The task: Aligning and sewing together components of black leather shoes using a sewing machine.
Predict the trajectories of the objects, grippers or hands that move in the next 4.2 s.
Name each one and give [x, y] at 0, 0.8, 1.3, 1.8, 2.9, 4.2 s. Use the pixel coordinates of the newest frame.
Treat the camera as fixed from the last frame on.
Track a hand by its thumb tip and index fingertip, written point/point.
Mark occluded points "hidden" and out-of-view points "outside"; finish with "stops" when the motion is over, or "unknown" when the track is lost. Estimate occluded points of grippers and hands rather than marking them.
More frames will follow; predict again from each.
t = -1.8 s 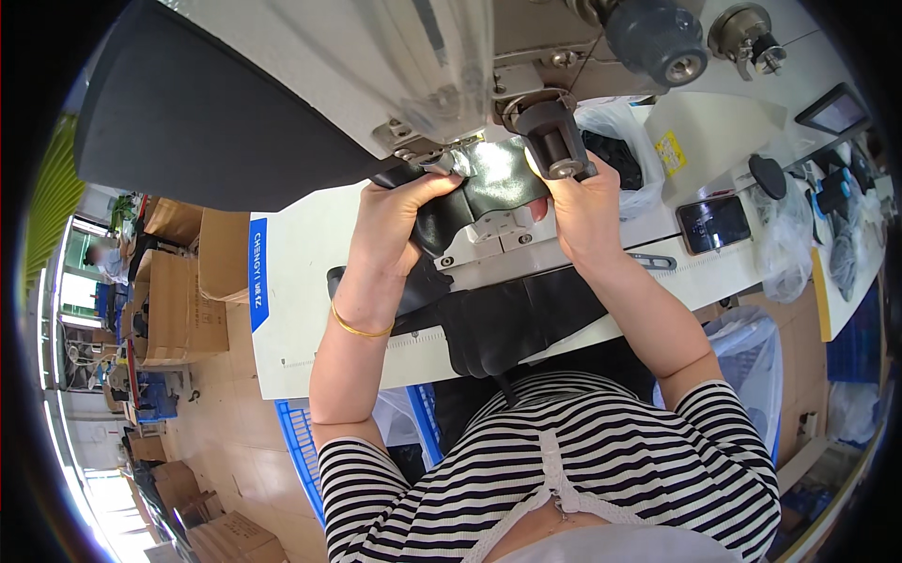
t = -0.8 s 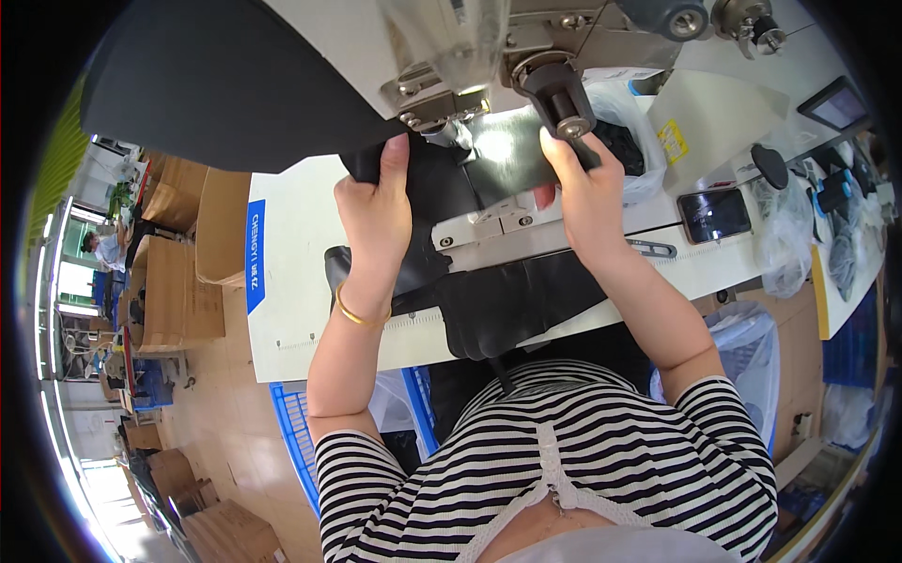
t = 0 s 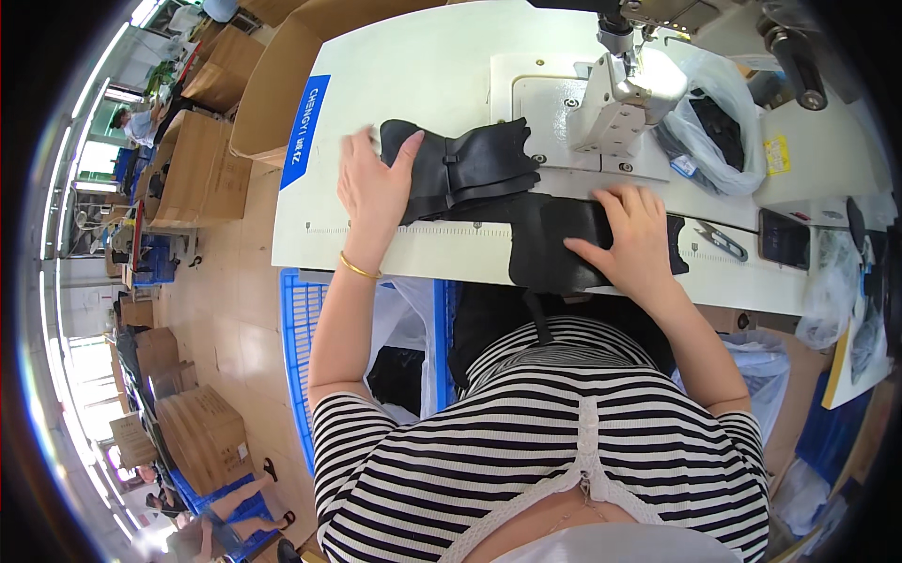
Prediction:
black leather shoe upper: [578, 241] [579, 238] [585, 234] [599, 237] [573, 233] [601, 230]
small black strap: hidden hidden hidden hidden [590, 228] [626, 242]
left hand: [418, 131]/[383, 142] [574, 218]/[573, 218] [576, 208]/[578, 209] [583, 233]/[585, 217] [578, 210]/[580, 214] [617, 236]/[609, 211]
right hand: [582, 234]/[600, 197] [712, 130]/[718, 127] [701, 131]/[708, 129] [713, 146]/[718, 140] [605, 230]/[598, 230] [639, 254]/[642, 237]

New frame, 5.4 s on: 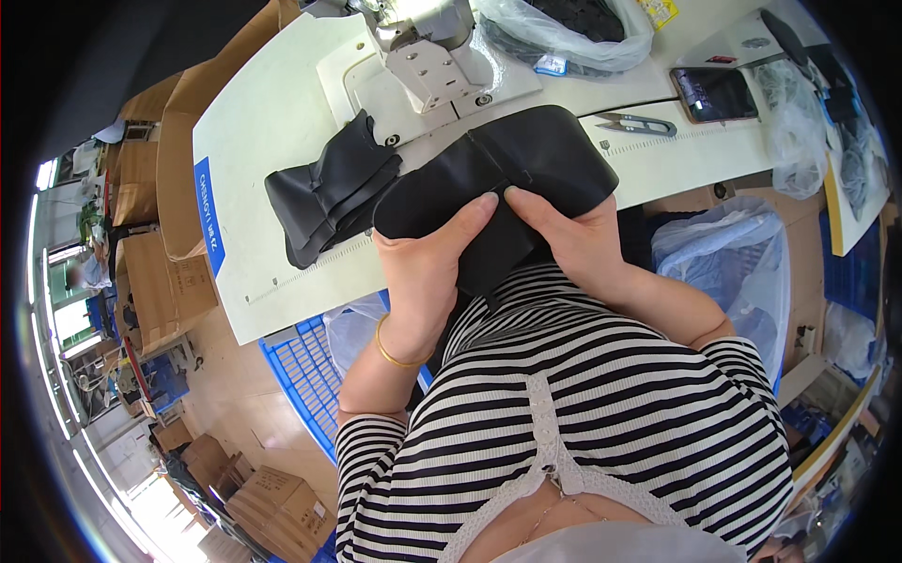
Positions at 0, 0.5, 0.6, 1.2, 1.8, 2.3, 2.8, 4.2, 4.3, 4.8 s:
black leather shoe upper: [496, 175] [495, 178] [496, 179] [477, 172] [412, 72] [398, 29] [402, 30] [405, 28] [406, 29] [456, 150]
small black strap: [500, 190] [492, 189] [497, 190] [471, 176] [400, 77] [384, 26] [385, 25] [377, 30] [375, 30] [446, 164]
left hand: [491, 200]/[470, 173] [469, 191]/[453, 169] [481, 195]/[465, 171] [466, 187]/[442, 156] [388, 85]/[371, 62] [366, 31]/[357, 26] [365, 30]/[355, 23] [345, 45]/[352, 34] [361, 58]/[360, 35] [440, 175]/[431, 147]
right hand: [516, 196]/[512, 177] [514, 195]/[507, 171] [514, 195]/[508, 173] [548, 156]/[528, 183] [495, 46]/[480, 86] outside/[463, 38] outside/[460, 37] outside/[462, 39] [470, 7]/[462, 35] [476, 160]/[469, 134]

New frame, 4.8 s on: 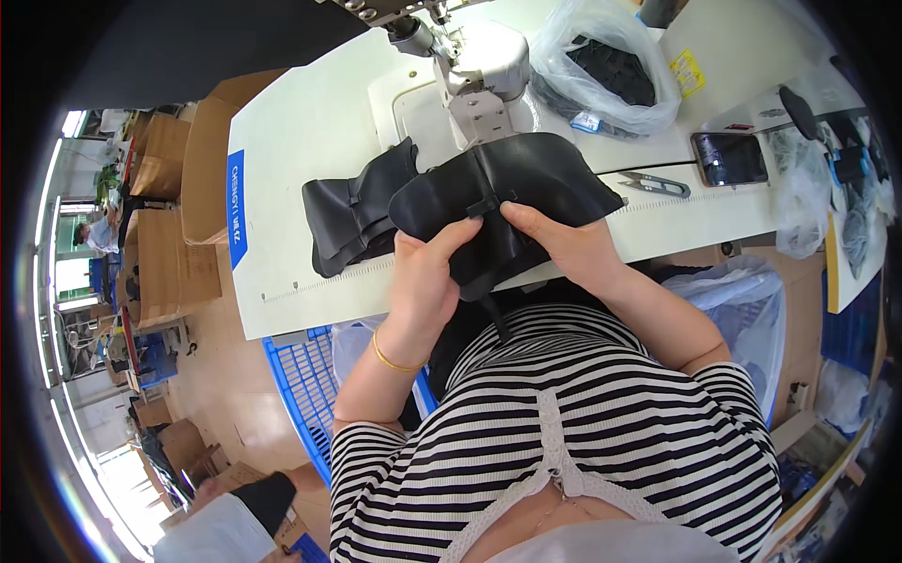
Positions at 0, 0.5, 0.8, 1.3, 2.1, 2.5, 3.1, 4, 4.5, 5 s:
black leather shoe upper: [496, 196] [497, 202] [494, 205] [499, 208] [506, 214] [503, 211] [466, 95] [458, 77] stops
small black strap: [486, 207] [498, 213] [493, 214] [495, 215] [506, 223] [501, 216] [461, 97] [450, 67] stops
left hand: [479, 217]/[474, 189] [491, 218]/[475, 185] [486, 218]/[466, 181] [466, 211]/[455, 182] [498, 230]/[480, 192] [491, 225]/[471, 186] [447, 108]/[447, 95] [433, 74]/[429, 66] stops
right hand: [513, 208]/[510, 183] [508, 225]/[508, 204] [506, 234]/[505, 208] [517, 222]/[514, 202] [521, 231]/[521, 211] [538, 212]/[531, 199] [547, 63]/[536, 76] [529, 33]/[518, 50] [531, 33]/[519, 48] unknown

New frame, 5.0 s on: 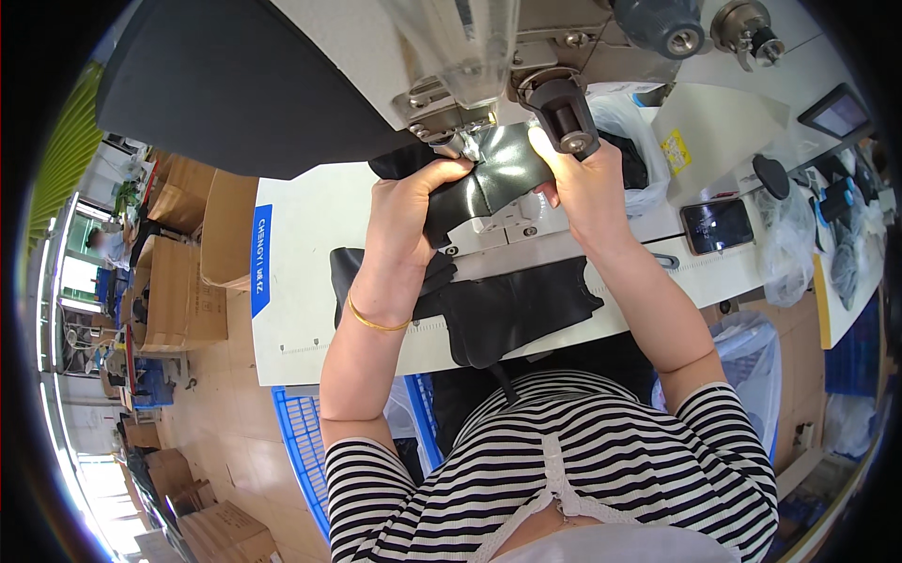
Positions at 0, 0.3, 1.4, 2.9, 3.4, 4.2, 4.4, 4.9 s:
black leather shoe upper: [479, 173] [480, 173] [482, 227] [386, 277] stops
small black strap: [474, 163] [473, 164] [480, 227] [379, 281] stops
small black strap: hidden hidden hidden hidden hidden [612, 150] [618, 152] [506, 292]
left hand: [456, 162]/[458, 157] [458, 163]/[458, 157] [405, 191]/[422, 223] [483, 312]/[457, 271] [495, 301]/[491, 289] [493, 304]/[491, 295] [489, 297]/[490, 291] [484, 289]/[489, 290]

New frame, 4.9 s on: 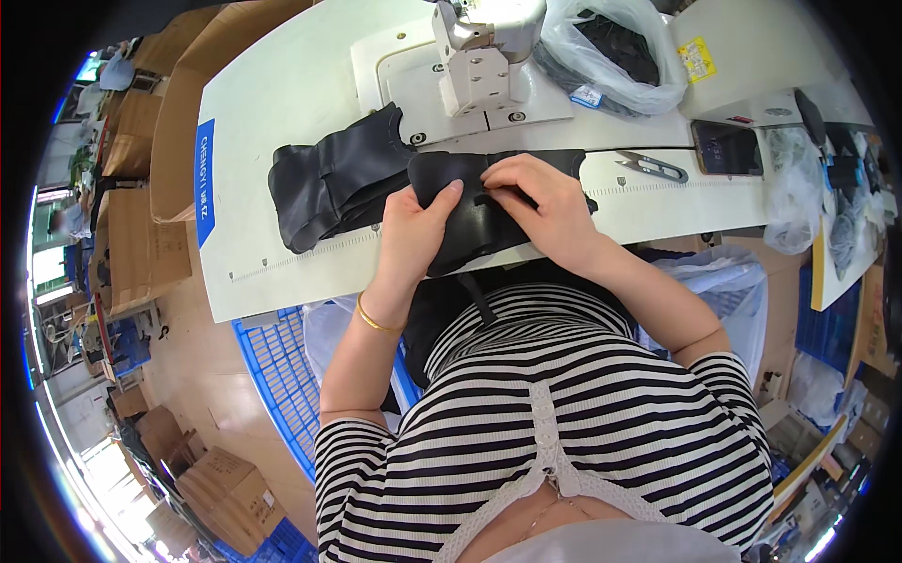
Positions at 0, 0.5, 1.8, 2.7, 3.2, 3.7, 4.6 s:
black leather shoe upper: [486, 204] [489, 191] [522, 188] [524, 184] [526, 174] [486, 46] [482, 2]
small black strap: [486, 187] [487, 203] [512, 201] [513, 200] [519, 199] [469, 74] [458, 21]
left hand: [458, 185]/[463, 186] [469, 196]/[467, 185] [497, 204]/[481, 178] [500, 207]/[478, 171] [499, 199]/[479, 167] [452, 75]/[439, 48] [436, 19]/[429, 12]
right hand: [499, 195]/[495, 186] [513, 219]/[512, 208] [526, 208]/[520, 176] [526, 206]/[522, 175] [542, 196]/[537, 163] [562, 43]/[557, 45] outside/[541, 0]

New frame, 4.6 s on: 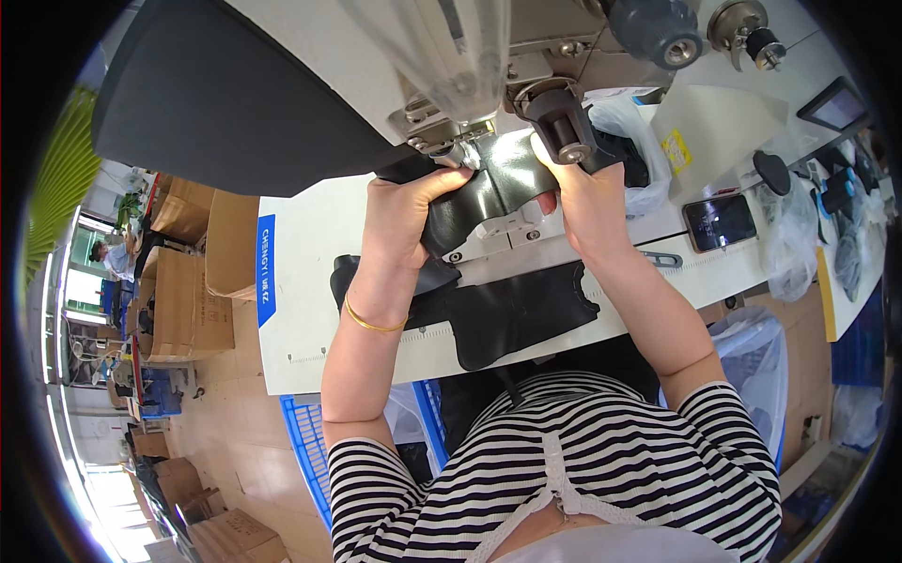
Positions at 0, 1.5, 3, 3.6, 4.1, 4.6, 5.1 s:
black leather shoe upper: [488, 179] [512, 273] [513, 273] [480, 184] stops
small black strap: [478, 170] [516, 277] [517, 279] [474, 174] stops
left hand: [462, 170]/[456, 163] [502, 283]/[499, 259] [504, 287]/[494, 252] [460, 178]/[456, 167] [462, 169]/[456, 163] stops
right hand: [541, 139]/[535, 147] [529, 286]/[521, 273] [533, 285]/[528, 268] [544, 148]/[534, 153] [542, 139]/[530, 144] stops

